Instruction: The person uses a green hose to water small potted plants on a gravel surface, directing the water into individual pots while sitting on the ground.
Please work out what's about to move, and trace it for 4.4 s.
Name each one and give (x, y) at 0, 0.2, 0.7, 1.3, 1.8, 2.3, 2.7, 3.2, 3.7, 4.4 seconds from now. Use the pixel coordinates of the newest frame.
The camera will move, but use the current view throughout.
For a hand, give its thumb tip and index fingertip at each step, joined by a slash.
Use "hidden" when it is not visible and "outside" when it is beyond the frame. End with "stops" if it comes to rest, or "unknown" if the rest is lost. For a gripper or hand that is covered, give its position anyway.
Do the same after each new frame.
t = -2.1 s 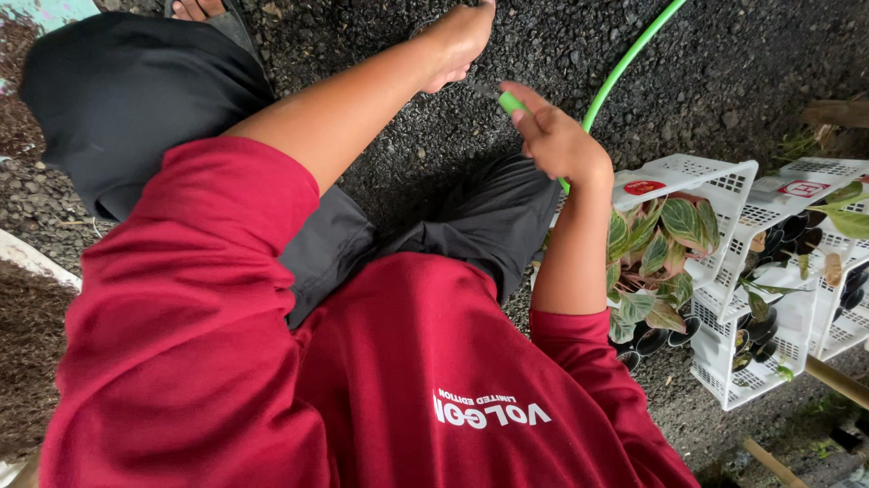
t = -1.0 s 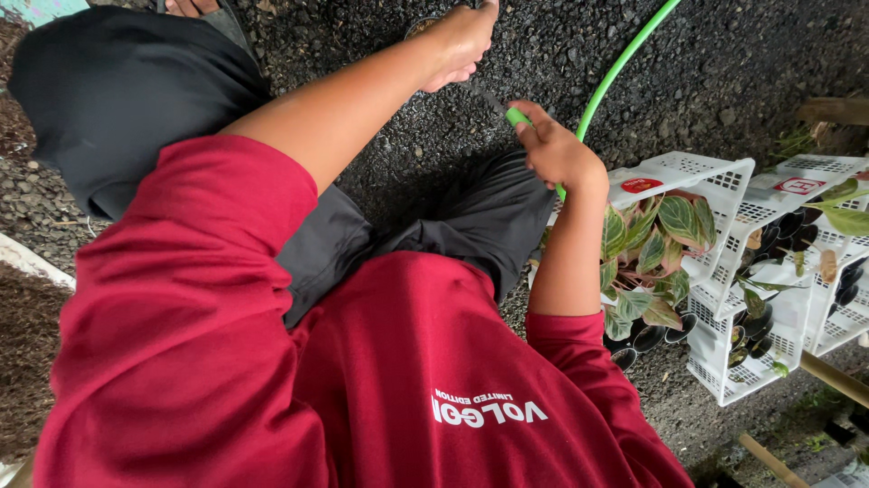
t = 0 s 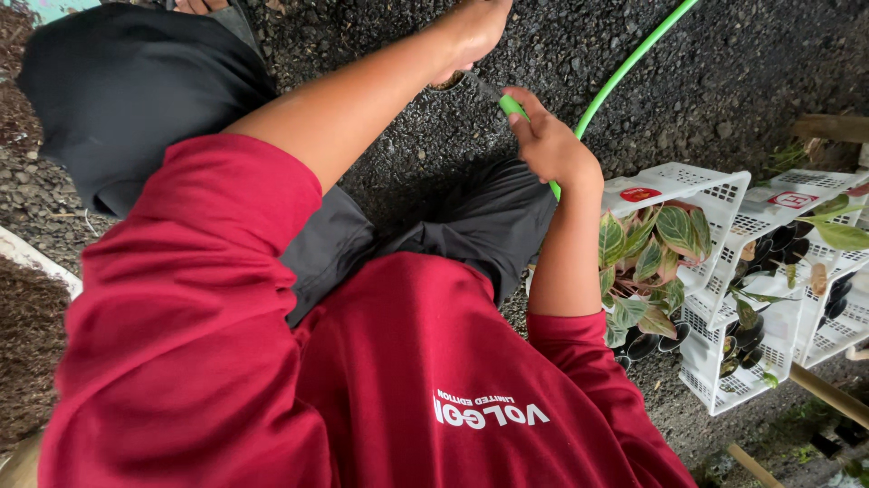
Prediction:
left hand: outside/(499, 32) outside/(499, 31) outside/(499, 30) outside/(499, 25) outside/(497, 23) outside/(496, 17) outside/(490, 14) outside outside/(475, 36) (477, 54)/(481, 69)
right hand: (512, 115)/(501, 96) (511, 114)/(501, 94) (512, 106)/(501, 86) (514, 127)/(499, 108) (514, 116)/(506, 98) (511, 112)/(502, 93) (504, 115)/(496, 98) (507, 109)/(500, 92) (505, 106)/(498, 87) (501, 105)/(492, 77)

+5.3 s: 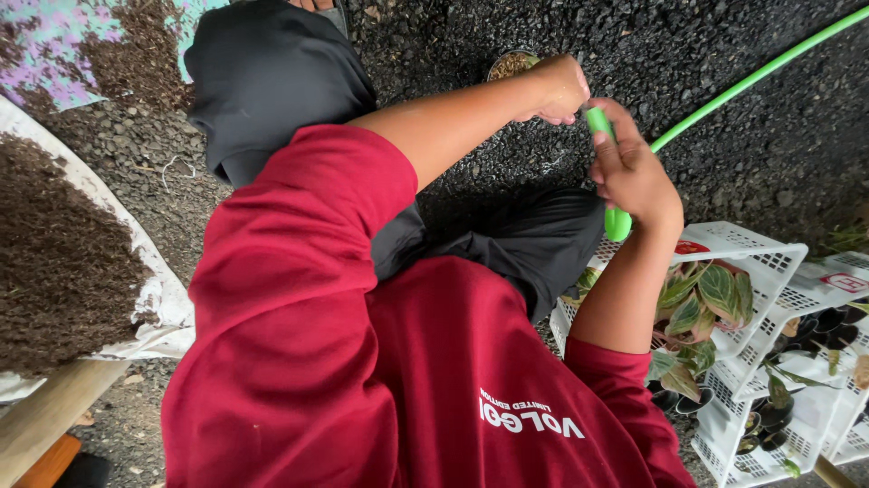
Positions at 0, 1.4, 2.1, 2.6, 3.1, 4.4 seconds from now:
green garden hose: (675, 131) (674, 133) (686, 119) (681, 116) (688, 115) (680, 121)
left hand: (578, 97)/(589, 100) (575, 114)/(587, 102) (590, 96)/(583, 109) (591, 111)/(583, 106) (580, 116)/(577, 107) (577, 113)/(578, 120)
right hand: (597, 133)/(588, 107) (592, 134)/(578, 116) (598, 120)/(587, 128) (597, 117)/(586, 85) (612, 100)/(602, 95) (606, 104)/(583, 114)

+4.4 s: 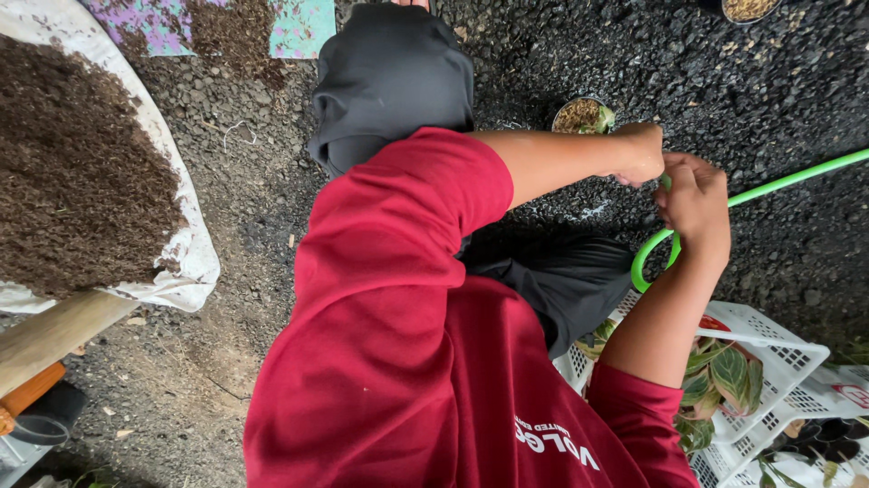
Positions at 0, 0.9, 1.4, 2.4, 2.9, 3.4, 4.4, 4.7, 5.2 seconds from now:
left hand: (642, 166)/(640, 173) (668, 163)/(657, 169) (666, 163)/(651, 160) (648, 164)/(649, 178) (656, 161)/(658, 163) (654, 153)/(663, 163) (658, 150)/(667, 155) (673, 157)/(649, 165) (639, 126)/(651, 127)
right hand: (676, 164)/(650, 168) (678, 171)/(651, 198) (676, 169)/(647, 195) (668, 174)/(641, 193) (674, 173)/(647, 190) (664, 168)/(639, 189) (664, 167)/(641, 184) (677, 151)/(662, 152) (655, 157)/(653, 189)

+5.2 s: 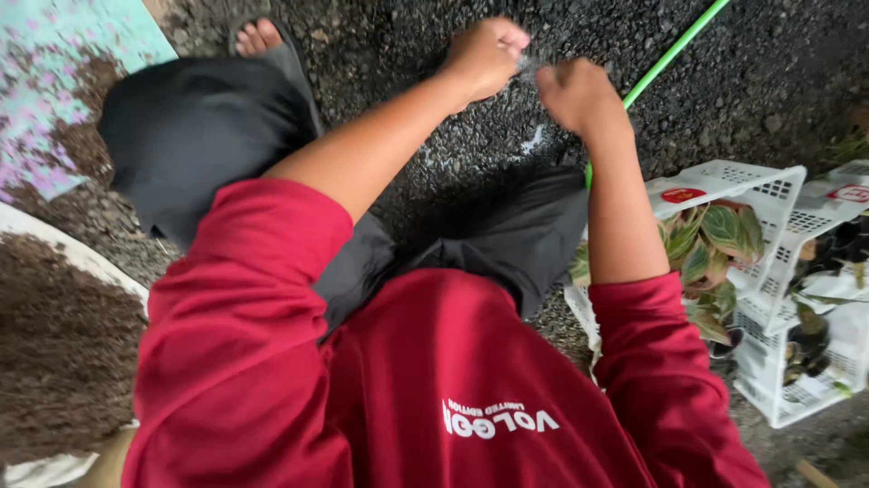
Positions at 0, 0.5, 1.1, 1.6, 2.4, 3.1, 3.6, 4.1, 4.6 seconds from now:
green garden hose: (644, 83) (585, 150) (573, 159) (590, 139) (558, 170) (561, 160) (552, 145) (556, 175) (559, 192)
small black pot of brown potting mix: hidden hidden hidden outside outside outside (292, 36) (446, 115) (454, 124)
left hand: (516, 49)/(529, 44) (497, 84)/(499, 76) (472, 89)/(473, 89) outside outside unknown
right hand: (543, 73)/(557, 104) (486, 102)/(487, 101) (469, 120)/(468, 117) (507, 85)/(486, 73) (464, 164)/(462, 149) (464, 163)/(468, 161) (486, 124)/(493, 107) (462, 148)/(459, 145) (466, 164)/(457, 159)

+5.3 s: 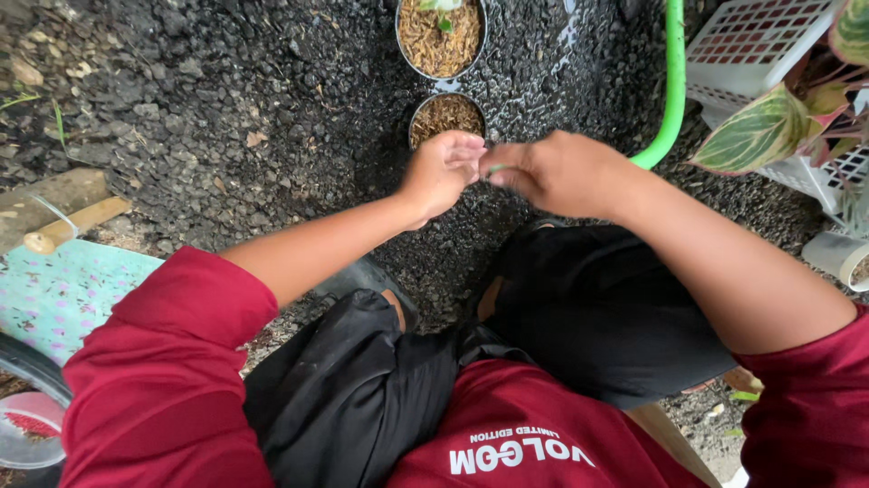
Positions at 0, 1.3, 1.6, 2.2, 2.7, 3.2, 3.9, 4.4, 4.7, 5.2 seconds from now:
green garden hose: (672, 119) (656, 132) (647, 134) (642, 137) (644, 136) (642, 131) (657, 131) (667, 129) (656, 127) (656, 124)
left hand: (476, 166)/(481, 140) (436, 125)/(439, 113) (416, 109)/(424, 102) (408, 118)/(418, 109) (447, 141)/(449, 129) (447, 150)/(452, 148) (442, 141)/(454, 147) (449, 150)/(456, 154) (450, 154)/(457, 156) (440, 163)/(448, 159)
right hand: (496, 181)/(487, 174) (481, 164)/(477, 159) (476, 162)/(469, 151) (472, 168)/(464, 156) (475, 173)/(466, 162) (473, 176)/(465, 170) (485, 175)/(475, 168) (497, 167)/(496, 165) (484, 171)/(478, 162) (486, 174)/(480, 171)

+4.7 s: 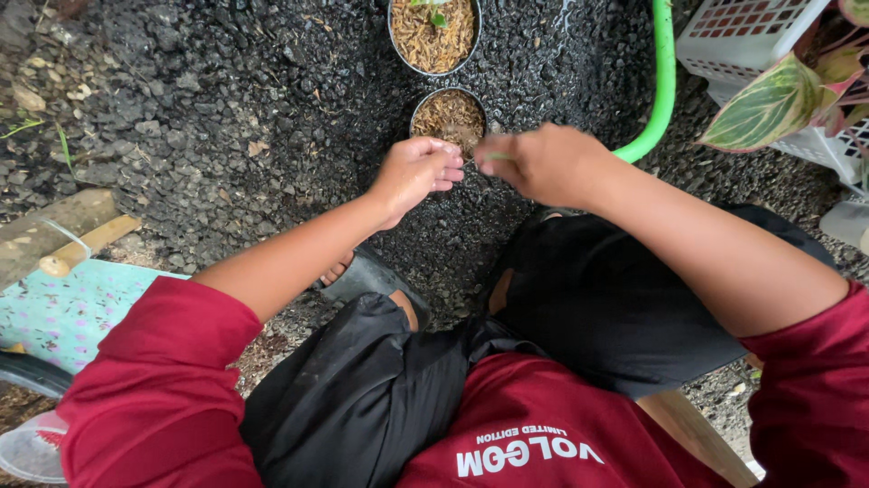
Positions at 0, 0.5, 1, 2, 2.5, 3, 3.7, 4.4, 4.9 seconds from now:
green garden hose: (663, 110) (662, 107) (663, 102) (663, 73) (634, 17) (638, 19) (675, 76) (693, 102) (688, 94)
left hand: (452, 150)/(459, 151) (442, 160)/(451, 155) (451, 167)/(460, 157) (372, 193)/(377, 144) (185, 395)/(165, 420) (202, 274)/(187, 273) (458, 107)/(472, 110) (477, 144)/(488, 142) (484, 160)/(490, 150)
right hand: (487, 167)/(481, 157) (490, 169)/(484, 166) (496, 166)/(484, 157) (494, 151)/(481, 142) (499, 153)/(496, 147) (496, 156)/(493, 146) (502, 149)/(480, 143) (507, 159)/(493, 158) (497, 158)/(481, 155)

